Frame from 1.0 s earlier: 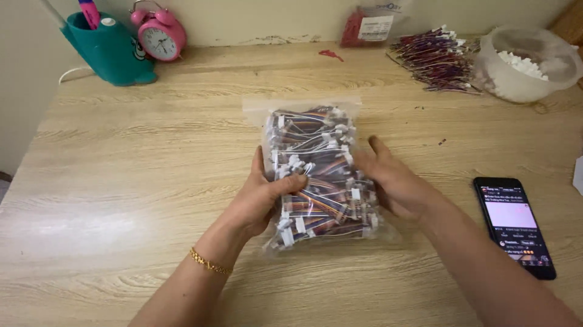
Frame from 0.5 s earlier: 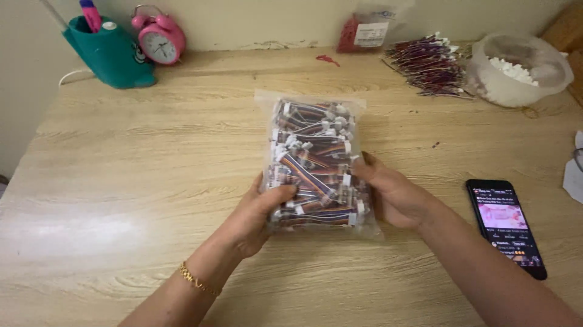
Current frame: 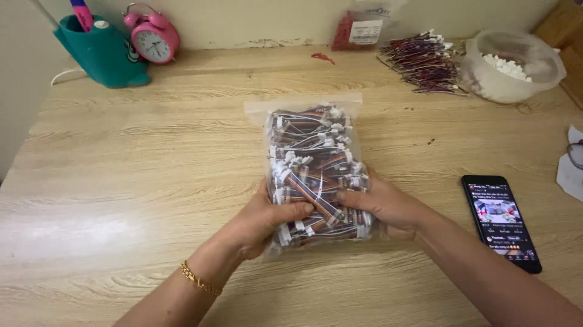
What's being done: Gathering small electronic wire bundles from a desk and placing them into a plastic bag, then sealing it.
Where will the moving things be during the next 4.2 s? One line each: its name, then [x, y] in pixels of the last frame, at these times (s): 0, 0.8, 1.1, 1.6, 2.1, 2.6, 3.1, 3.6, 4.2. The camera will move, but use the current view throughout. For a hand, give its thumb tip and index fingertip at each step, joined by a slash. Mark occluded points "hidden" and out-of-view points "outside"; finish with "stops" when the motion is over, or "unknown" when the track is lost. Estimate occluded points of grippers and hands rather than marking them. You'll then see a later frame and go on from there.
clear zip bag of wire bundles: [315, 174] [321, 178] [311, 183] [308, 182] [302, 185] [302, 182] [304, 185] [310, 179] [265, 170]
left hand: [316, 210]/[294, 179] [318, 174]/[313, 185] [299, 168]/[299, 160] [304, 182]/[277, 152] [276, 138]/[265, 134] [270, 135]/[265, 135] [296, 182]/[240, 156] [279, 158]/[257, 165] [244, 176]/[219, 160]
right hand: [336, 192]/[336, 171] [332, 169]/[327, 165] [336, 184]/[334, 153] [330, 157]/[324, 141] [314, 137]/[307, 129] [309, 128]/[306, 123] [344, 138]/[346, 129] [344, 135]/[324, 135] [337, 153]/[330, 126]

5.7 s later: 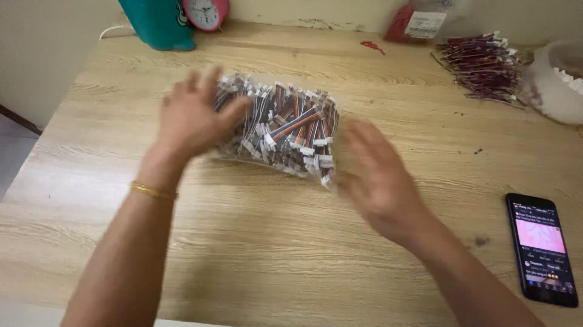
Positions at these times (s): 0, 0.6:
left hand: [251, 99]/[225, 66] [272, 121]/[266, 83]
right hand: [336, 174]/[345, 123] [305, 140]/[305, 101]

